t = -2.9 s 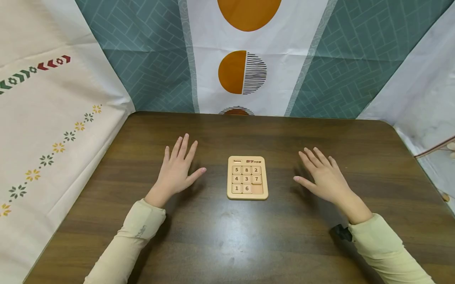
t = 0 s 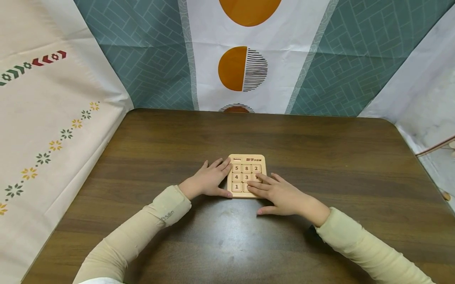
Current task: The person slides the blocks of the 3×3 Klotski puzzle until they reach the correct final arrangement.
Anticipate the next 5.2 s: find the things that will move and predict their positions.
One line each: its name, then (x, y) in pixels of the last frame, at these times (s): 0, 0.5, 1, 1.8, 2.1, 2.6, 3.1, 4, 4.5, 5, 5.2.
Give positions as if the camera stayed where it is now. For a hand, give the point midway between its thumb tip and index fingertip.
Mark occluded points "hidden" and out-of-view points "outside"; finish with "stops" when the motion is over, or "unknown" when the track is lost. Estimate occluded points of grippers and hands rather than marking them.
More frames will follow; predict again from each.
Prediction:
wooden number 3 tile: (247, 177) (247, 177) (247, 177) (247, 182) (247, 183) (247, 187) (247, 187) (247, 187) (247, 187) hidden hidden
wooden number 4 tile: (237, 177) (237, 177) (237, 177) (237, 177) (237, 177) (237, 177) (237, 177) (245, 178) stops
wooden number 6 tile: (247, 187) (257, 187) (257, 187) hidden hidden hidden hidden hidden hidden hidden hidden
right hand: (249, 200) (258, 200) (253, 192) unknown

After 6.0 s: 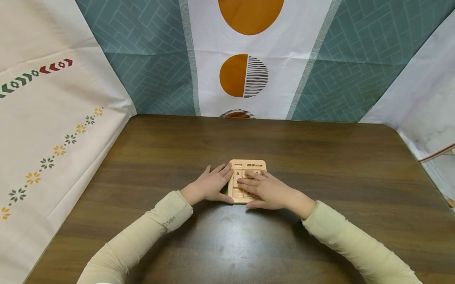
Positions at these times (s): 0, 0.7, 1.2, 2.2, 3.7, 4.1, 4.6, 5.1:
wooden number 4 tile: (248, 183) (248, 183) (248, 183) (248, 184) (248, 193) stops

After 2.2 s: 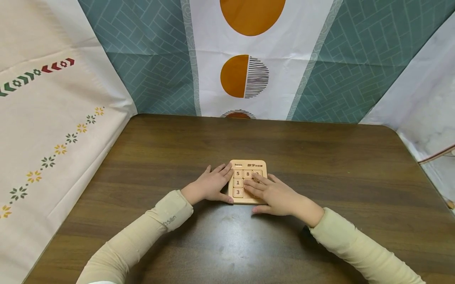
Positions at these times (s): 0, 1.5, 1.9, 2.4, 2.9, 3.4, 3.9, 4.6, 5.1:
wooden number 5 tile: (238, 174) (238, 174) (238, 174) (238, 174) (238, 174) (238, 174) (238, 174) (246, 174) (248, 174)
right hand: (245, 199) (248, 207) (248, 190) (247, 190) (248, 196) (247, 196) (239, 185) (246, 187) (247, 188)

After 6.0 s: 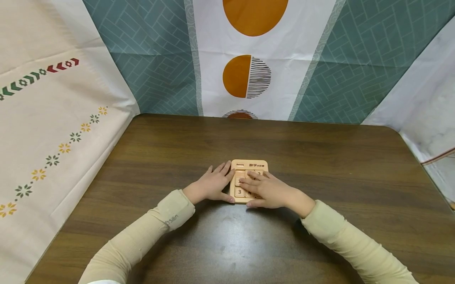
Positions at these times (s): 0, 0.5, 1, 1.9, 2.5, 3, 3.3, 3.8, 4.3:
wooden number 5 tile: (250, 174) (250, 174) (250, 174) (250, 174) (250, 174) (250, 174) (249, 180) stops
right hand: (241, 194) (240, 189) (242, 187) (248, 195) (241, 194) (248, 186) (247, 192) (250, 192) (256, 184)

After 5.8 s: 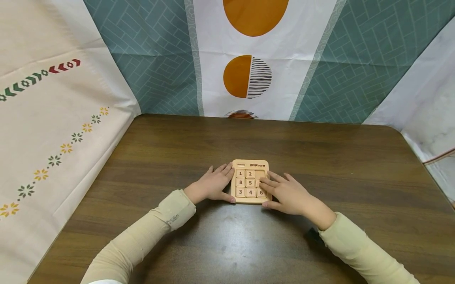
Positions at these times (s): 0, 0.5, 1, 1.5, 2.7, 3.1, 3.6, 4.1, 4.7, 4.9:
wooden number 8 tile: (240, 182) (240, 182) (240, 182) (240, 182) (242, 183) (250, 183) stops

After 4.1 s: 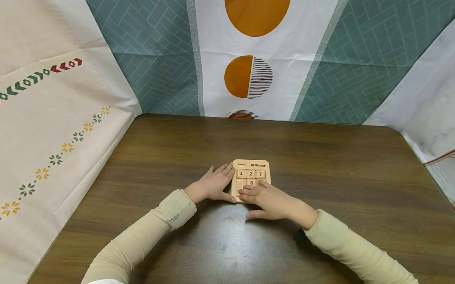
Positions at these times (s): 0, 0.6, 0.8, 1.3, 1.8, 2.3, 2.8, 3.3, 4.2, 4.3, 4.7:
wooden number 3 tile: (241, 192) (241, 183) (241, 182) (241, 182) (241, 182) (241, 182) (241, 182) (241, 182) (242, 183) (243, 183) (252, 183)
wooden number 4 tile: hidden hidden hidden (251, 192) (244, 193) stops
wooden number 8 tile: (252, 183) (252, 183) (252, 183) (252, 183) (252, 183) (251, 184) (252, 190) stops
right hand: (240, 206) (239, 196) (240, 196) (250, 206) (243, 208) (246, 200) (248, 205) (248, 210) (240, 197) (241, 197) (249, 197)

